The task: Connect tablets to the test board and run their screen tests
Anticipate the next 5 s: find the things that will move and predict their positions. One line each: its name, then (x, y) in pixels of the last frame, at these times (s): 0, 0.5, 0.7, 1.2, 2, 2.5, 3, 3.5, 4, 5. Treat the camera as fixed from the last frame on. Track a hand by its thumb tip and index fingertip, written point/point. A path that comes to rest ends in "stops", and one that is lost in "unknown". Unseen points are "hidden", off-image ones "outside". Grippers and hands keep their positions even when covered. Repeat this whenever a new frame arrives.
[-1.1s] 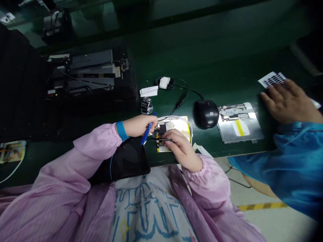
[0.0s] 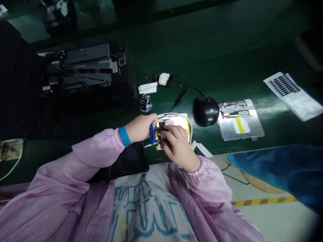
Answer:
blue pen: (152, 130) (148, 131) (148, 132) (148, 132) (150, 131) (153, 131) (151, 130) (151, 137) (150, 134) (152, 137)
left hand: (154, 128)/(153, 128) (149, 131)/(151, 130) (149, 131)/(151, 130) (150, 131)/(151, 130) (152, 130)/(153, 128) (153, 129)/(154, 128) (155, 129)/(152, 125) (155, 134)/(153, 135) stops

